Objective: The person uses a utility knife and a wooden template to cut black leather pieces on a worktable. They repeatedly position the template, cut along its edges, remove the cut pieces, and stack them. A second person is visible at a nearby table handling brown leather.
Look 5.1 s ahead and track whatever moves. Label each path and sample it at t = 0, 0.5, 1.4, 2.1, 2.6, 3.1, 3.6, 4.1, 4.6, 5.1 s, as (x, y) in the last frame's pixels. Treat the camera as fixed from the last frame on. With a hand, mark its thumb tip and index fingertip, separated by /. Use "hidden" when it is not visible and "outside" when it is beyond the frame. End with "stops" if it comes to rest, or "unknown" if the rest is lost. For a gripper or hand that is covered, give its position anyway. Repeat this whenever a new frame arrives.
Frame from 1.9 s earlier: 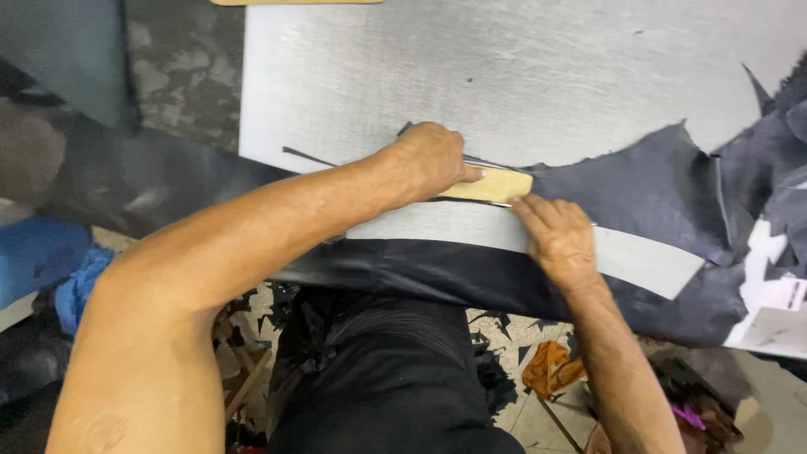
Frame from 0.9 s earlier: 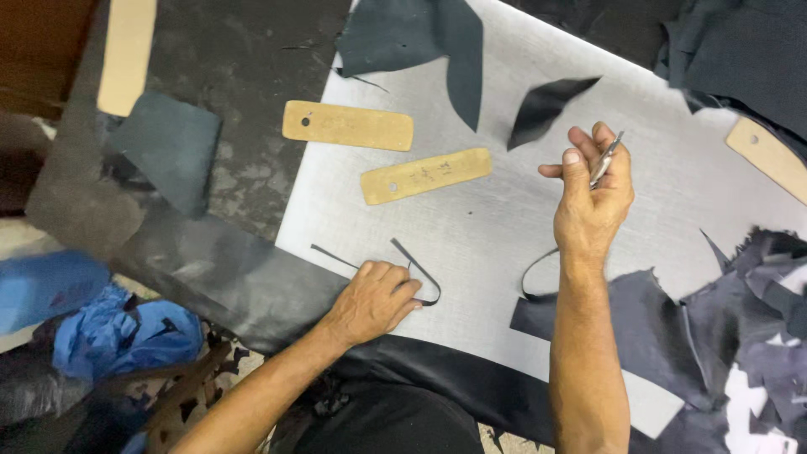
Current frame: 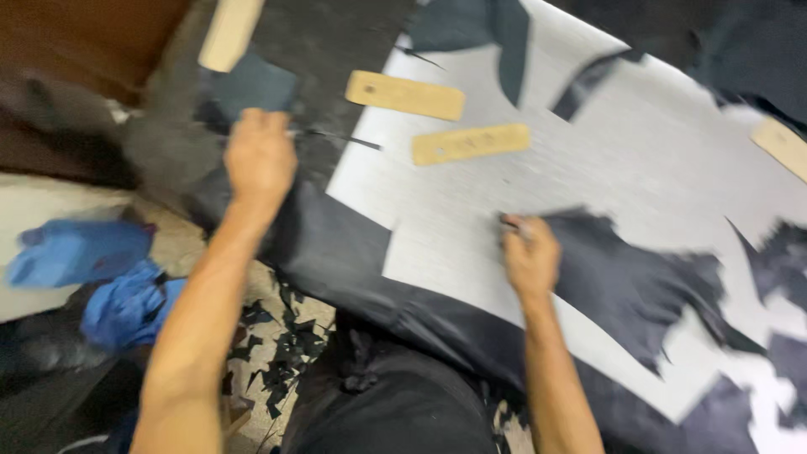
metal utility knife: (514, 228) (643, 345) (649, 281) (653, 269) (630, 353) (629, 368) (628, 365) (570, 341) (462, 244) (554, 305)
plain wooden template with hole: (405, 96) (405, 96) (405, 96) (405, 96) (405, 96) (448, 188) (492, 279) (492, 274) stops
large irregular black leather piece: (618, 284) (575, 275) (575, 287) (522, 278) (565, 288) (582, 283) stops
left hand: (290, 135)/(288, 131) (454, 236)/(439, 222) (428, 250)/(428, 229) (573, 375)/(601, 330) (481, 238)/(504, 197) unknown
right hand: (514, 236)/(513, 222) (611, 341)/(627, 345) (629, 293)/(657, 285) (643, 269)/(647, 263) (619, 343)/(625, 348) (627, 365)/(631, 366) (627, 364)/(628, 365) (576, 352)/(586, 335) (479, 274)/(473, 244) (566, 330)/(564, 310)

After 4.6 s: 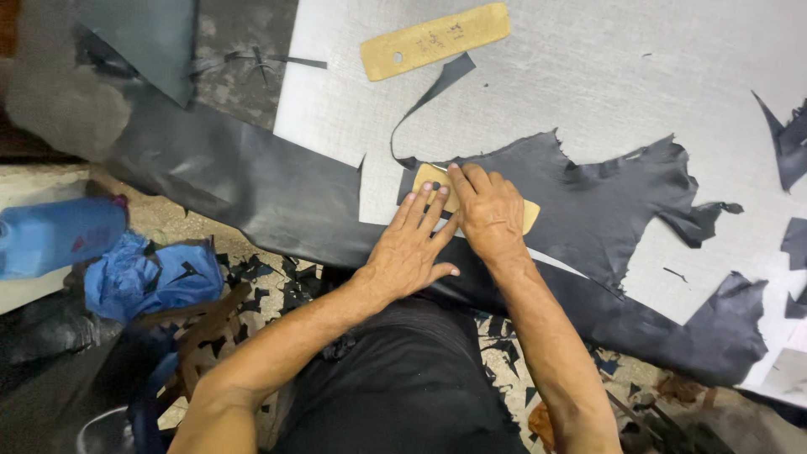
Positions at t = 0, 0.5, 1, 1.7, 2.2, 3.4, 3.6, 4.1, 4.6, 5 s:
metal utility knife: (444, 169) (551, 221) (517, 277) (424, 229) (465, 259) (486, 236) (503, 294) (803, 175) (657, 286) (620, 240)
plain wooden template with hole: (473, 199) (475, 200) (475, 201) (487, 210) (486, 215) (421, 74) (415, 83) stops
large irregular black leather piece: (580, 202) (580, 202) (580, 202) (580, 202) (580, 202) (580, 202) (608, 203) (612, 197) (590, 244) (589, 165)
black leather strip: hidden hidden hidden hidden hidden (466, 203) (477, 261) outside (793, 160) (793, 160)
left hand: (459, 273)/(457, 210) (477, 262)/(487, 206) (470, 217)/(496, 201) (490, 195)/(493, 198) (459, 201)/(501, 209) (423, 131)/(430, 114) (453, 172)/(450, 152) (472, 173)/(455, 158) (488, 211)/(471, 204) (526, 75)/(538, 41)
right hand: (466, 200)/(456, 168) (565, 245)/(562, 225) (511, 286)/(520, 277) (418, 226)/(427, 226) (473, 271)/(471, 256) (499, 237)/(500, 224) (523, 287)/(530, 287) (797, 178)/outside (617, 281)/(613, 260) (602, 241)/(614, 237)

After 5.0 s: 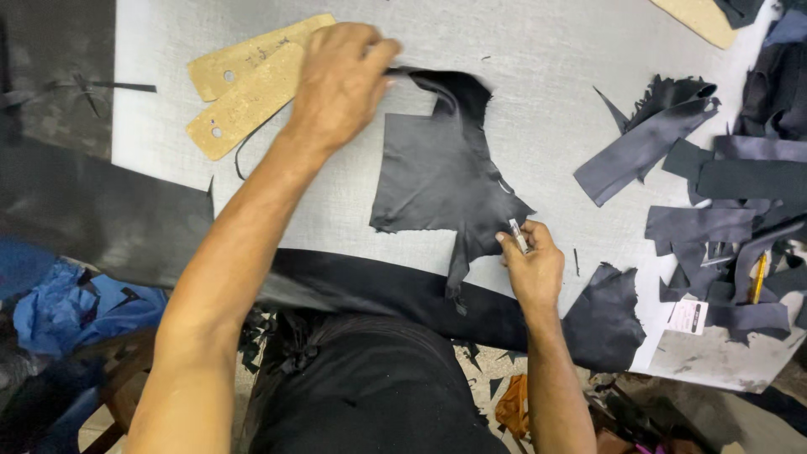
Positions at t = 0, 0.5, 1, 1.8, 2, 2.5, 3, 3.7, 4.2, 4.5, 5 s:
metal utility knife: (518, 236) (456, 249) (428, 319) (399, 177) (423, 185) (503, 225) (493, 293) (430, 227) (493, 246) (487, 234) (515, 196)
plain wooden template with hole: (250, 103) (265, 87) (440, 206) (446, 207) (430, 203) (438, 206) (443, 207) (458, 214) (363, 94) (276, 57) (276, 57)
large irregular black leather piece: (448, 170) (444, 160) (450, 139) (450, 139) (450, 139) (450, 139) (450, 139) (450, 139) (450, 139) (451, 129) (448, 131)
black leather strip: hidden hidden hidden hidden hidden hidden hidden hidden (435, 210) (440, 216) (690, 219)
left hand: (384, 83)/(383, 50) (249, 116)/(240, 86) (428, 262)/(442, 217) (438, 283)/(434, 222) (437, 283)/(433, 220) (437, 230)/(486, 203) (449, 220)/(468, 204) (436, 213)/(471, 212) (336, 140)/(340, 125) (395, 150)/(375, 127) (397, 154)/(373, 152)
right hand: (501, 238)/(514, 233) (456, 239)/(460, 220) (428, 311)/(419, 292) (421, 201)/(409, 172) (453, 217)/(441, 185) (503, 243)/(511, 228) (493, 302)/(500, 287) (459, 251)/(441, 224) (487, 244)/(508, 229) (495, 238)/(506, 240) (522, 200)/(540, 193)

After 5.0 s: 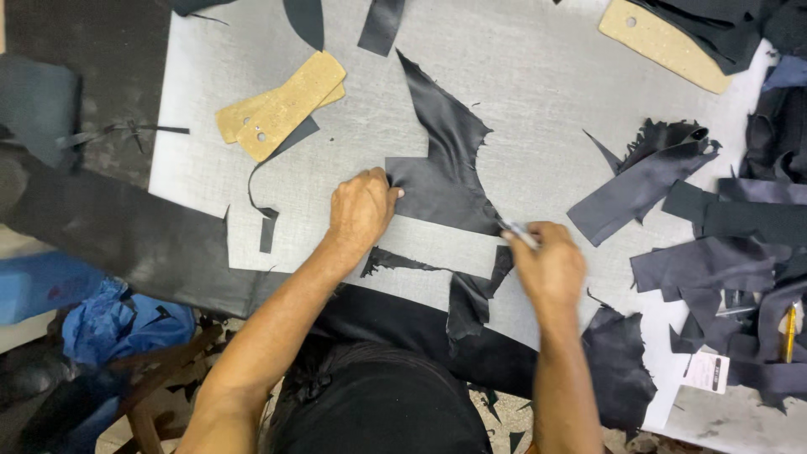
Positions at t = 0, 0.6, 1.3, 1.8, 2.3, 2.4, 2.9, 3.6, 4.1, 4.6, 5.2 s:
metal utility knife: (518, 233) (529, 232) (502, 175) (507, 244) (497, 229) (480, 210) (363, 180) (374, 218) (377, 251) (474, 212) (425, 205)
plain wooden template with hole: (291, 106) (291, 106) (303, 102) (381, 181) (401, 189) (403, 191) (404, 191) (426, 195) (431, 198) (421, 195) (329, 109)
large irregular black leather piece: (444, 170) (457, 243) (412, 154) (412, 154) (412, 154) (412, 154) (412, 154) (412, 154) (412, 154) (412, 154) (436, 146)
left hand: (401, 190)/(380, 188) (441, 185)/(428, 165) (318, 162)/(297, 148) (358, 200)/(355, 168) (428, 273)/(400, 202) (429, 272)/(401, 203) (432, 262)/(393, 202) (424, 187)/(434, 185) (431, 190)/(448, 195) (406, 198)/(422, 195) (383, 173)/(375, 153)
right hand: (526, 238)/(545, 232) (521, 240)/(530, 234) (496, 182)/(507, 171) (490, 239)/(493, 252) (502, 238)/(492, 218) (493, 221)/(488, 200) (396, 196)/(373, 174) (379, 229)/(385, 217) (379, 257)/(382, 243) (476, 226)/(453, 206) (443, 209)/(452, 210)

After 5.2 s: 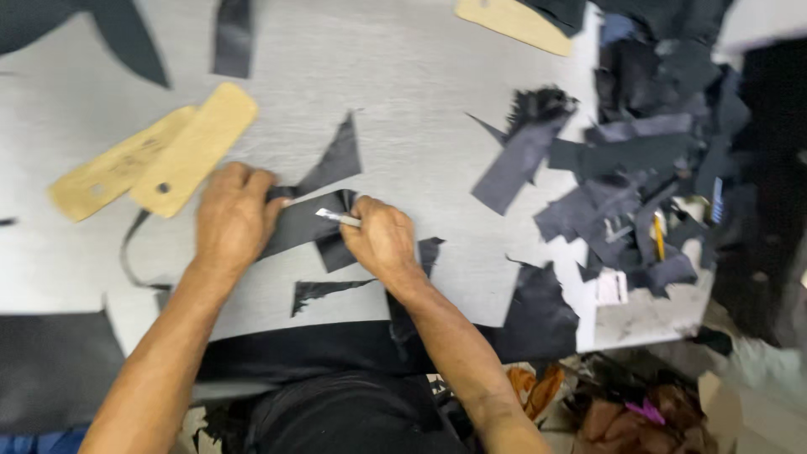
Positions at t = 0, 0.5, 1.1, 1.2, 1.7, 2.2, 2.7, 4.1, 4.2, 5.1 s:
metal utility knife: (339, 218) (652, 197) (495, 196) (495, 196) (495, 196) (495, 196) (470, 185) (541, 247) (541, 247) hidden
large irregular black leather piece: (330, 164) (342, 162) (329, 264) (225, 278) hidden hidden hidden hidden hidden hidden
black leather strip: (517, 164) (517, 164) (517, 164) (517, 164) (517, 164) (517, 164) (517, 164) (416, 167) (416, 159) (431, 151)
black leather strip: (303, 223) (617, 186) hidden hidden hidden hidden hidden hidden hidden hidden
ragged black leather scrap: (397, 296) (397, 296) (323, 300) hidden hidden hidden hidden hidden hidden hidden
small black leather scrap: hidden (427, 242) (430, 246) (430, 247) (441, 261) (430, 368) hidden hidden hidden hidden
left hand: (284, 199)/(269, 181) (306, 207)/(303, 205) (303, 259)/(302, 245) (218, 257)/(195, 243) (438, 417)/(463, 393) (335, 261)/(340, 243) (429, 224)/(432, 207) (404, 170)/(392, 164) (402, 160)/(389, 149) outside
right hand: (359, 217)/(368, 214) (625, 208)/(638, 197) (422, 236)/(436, 220) (424, 236)/(434, 224) (446, 254)/(445, 248) (432, 383)/(436, 368) (489, 214)/(489, 195) (478, 123)/(477, 116) (520, 63)/(531, 52) (545, 52)/(567, 11)

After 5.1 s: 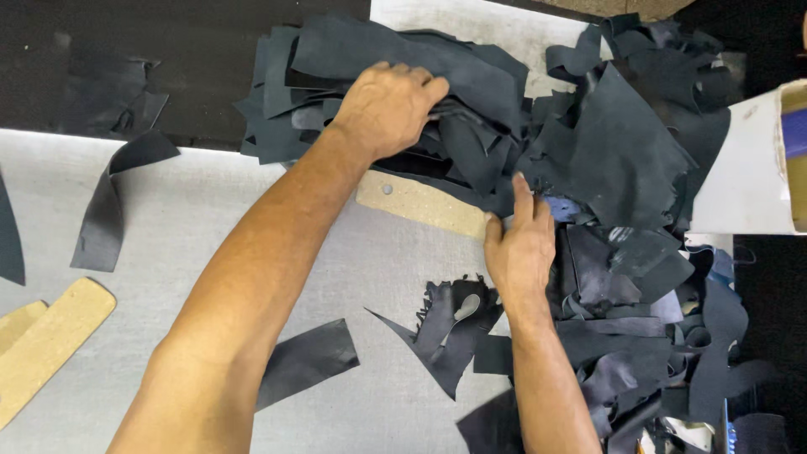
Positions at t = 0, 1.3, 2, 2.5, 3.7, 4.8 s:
stack of dark leather panels: (397, 82) (440, 26) (439, 30) (447, 27) outside (439, 17)
left hand: (427, 116)/(433, 91) (433, 57)/(412, 19) (430, 86)/(406, 44) (433, 86)/(406, 37) (380, 15)/outside (420, 53)/(396, 33)
right hand: (494, 217)/(513, 181) (498, 94)/(510, 68) (461, 58)/(475, 50) (458, 61)/(463, 57) (493, 125)/(497, 116) (467, 135)/(485, 91)

